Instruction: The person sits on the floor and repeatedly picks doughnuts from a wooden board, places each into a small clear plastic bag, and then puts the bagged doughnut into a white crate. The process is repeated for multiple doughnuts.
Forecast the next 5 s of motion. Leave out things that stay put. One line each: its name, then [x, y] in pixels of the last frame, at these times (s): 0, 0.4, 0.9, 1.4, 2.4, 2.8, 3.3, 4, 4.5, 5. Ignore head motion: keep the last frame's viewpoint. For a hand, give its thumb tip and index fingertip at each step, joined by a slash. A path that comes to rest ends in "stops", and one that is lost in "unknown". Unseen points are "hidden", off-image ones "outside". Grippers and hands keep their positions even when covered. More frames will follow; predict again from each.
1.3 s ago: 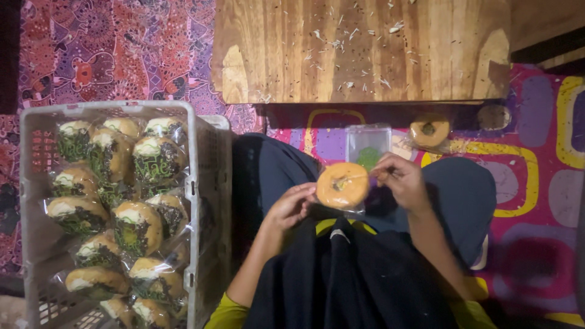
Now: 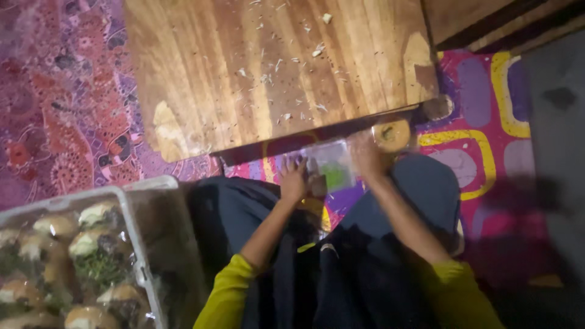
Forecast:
doughnut with chocolate and white topping: hidden outside outside outside [231, 169] [254, 173] [301, 265] [280, 253] [208, 252] [296, 206]
small clear plastic bag: hidden hidden [228, 177] [208, 176] [218, 171] [241, 196] [297, 276] [280, 254] [215, 242] [295, 207]
left hand: [313, 179]/[304, 160] [311, 178]/[295, 148] [199, 173]/[213, 162] [182, 171]/[194, 156] [204, 170]/[219, 153] [240, 183]/[256, 165] [281, 238]/[285, 226] [245, 266]/[268, 249] [208, 264]/[209, 261] [265, 259]/[260, 239]
right hand: [355, 149]/[355, 136] [312, 166]/[313, 160] [255, 64]/[275, 19] [253, 38]/outside [236, 207]/[243, 141] [262, 225]/[273, 202] [289, 264]/[279, 250] [284, 264]/[272, 243] [237, 227]/[236, 224] [310, 207]/[308, 189]

